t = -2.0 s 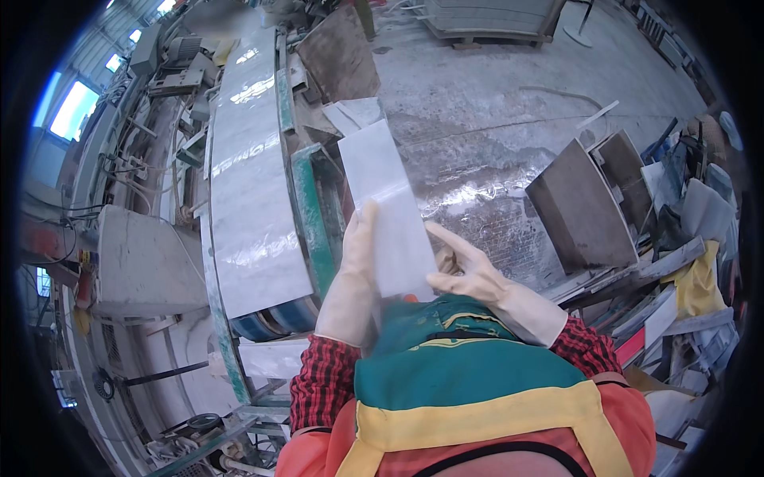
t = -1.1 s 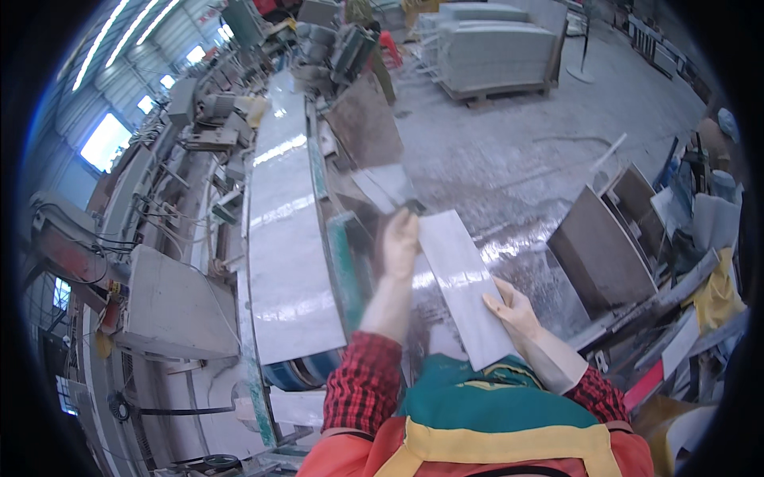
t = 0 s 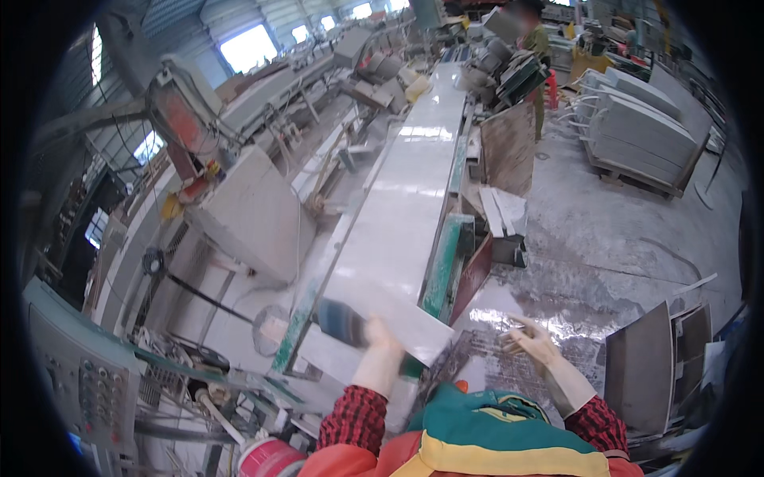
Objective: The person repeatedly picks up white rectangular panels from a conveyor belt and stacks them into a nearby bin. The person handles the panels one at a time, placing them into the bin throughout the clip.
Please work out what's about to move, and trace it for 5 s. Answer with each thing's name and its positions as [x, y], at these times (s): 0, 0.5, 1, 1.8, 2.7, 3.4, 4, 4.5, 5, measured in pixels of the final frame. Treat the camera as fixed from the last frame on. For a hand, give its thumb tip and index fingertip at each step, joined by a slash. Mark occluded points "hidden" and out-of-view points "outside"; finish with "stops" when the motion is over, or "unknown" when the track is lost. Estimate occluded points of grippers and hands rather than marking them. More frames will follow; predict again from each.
white rectangular stone panel: [388, 312] [362, 331] [365, 324] [366, 321] [365, 313] [369, 303] stops
left hand: [372, 307]/[389, 299] [340, 334]/[346, 340] [343, 330]/[350, 333] [354, 314]/[345, 331] [363, 311]/[350, 326] [390, 300]/[361, 291] [388, 297]/[360, 288] [391, 298]/[365, 285] [393, 296]/[367, 282]
right hand: [513, 332]/[510, 314] [564, 349]/[564, 340] [560, 347]/[559, 337] [562, 357]/[564, 346] [543, 360]/[546, 349] outside outside outside [613, 426]/[630, 417]

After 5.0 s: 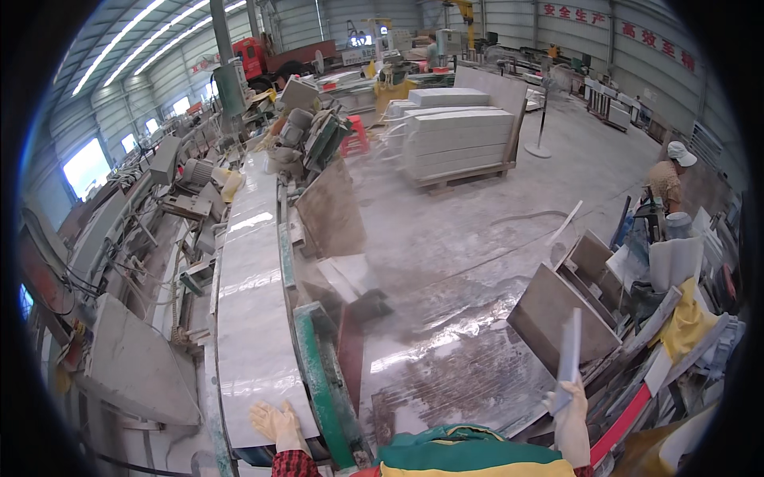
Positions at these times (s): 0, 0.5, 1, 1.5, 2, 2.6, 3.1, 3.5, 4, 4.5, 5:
white rectangular stone panel: [568, 358] [416, 341] [404, 347] [421, 351] [414, 353] [443, 348] [450, 365] [445, 350] [354, 369] [280, 447] [283, 449]
left hand: [286, 404]/[256, 403] [368, 358]/[358, 346] [389, 343]/[399, 339] [407, 345]/[421, 341] [400, 348]/[412, 344] [437, 348]/[437, 332] [409, 302]/[410, 295] [442, 370]/[438, 346] [329, 382]/[346, 368] [262, 448]/[271, 439] [271, 448]/[276, 458]
right hand: [562, 388]/[574, 368] [438, 388]/[434, 357] [438, 379]/[432, 355] [437, 317]/[442, 286] [430, 336]/[438, 302] [459, 367]/[456, 348] [468, 385]/[460, 369] [465, 368]/[458, 354] [382, 386]/[376, 359] [394, 406]/[378, 393] [427, 392]/[416, 381]

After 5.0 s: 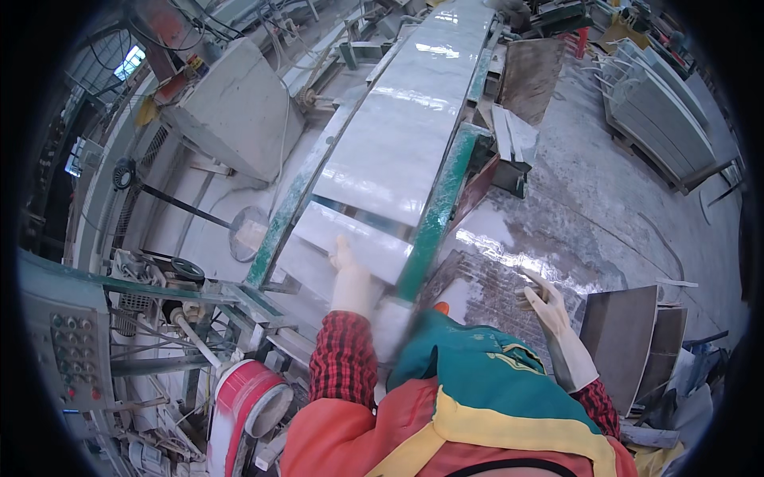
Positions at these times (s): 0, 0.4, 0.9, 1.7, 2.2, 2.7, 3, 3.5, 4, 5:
white rectangular stone panel: [350, 242] [355, 232] [358, 227] [361, 222] [361, 220] [364, 214] [361, 212] [370, 208] [371, 203] [381, 197]
left hand: [340, 234]/[333, 246] [344, 226]/[337, 244] [346, 220]/[340, 234] [346, 219]/[344, 228] [345, 217]/[339, 230] [347, 211]/[345, 228] [344, 211]/[342, 227] [358, 208]/[360, 230] [377, 208]/[356, 183] [406, 200]/[373, 181]
right hand: [528, 289]/[526, 271] [530, 294]/[530, 276] [531, 293]/[530, 276] [524, 292]/[523, 275] [515, 289]/[513, 273] [507, 285]/[505, 268] [508, 292]/[506, 276] [526, 305]/[531, 290] [583, 448]/[596, 459] [552, 476]/outside

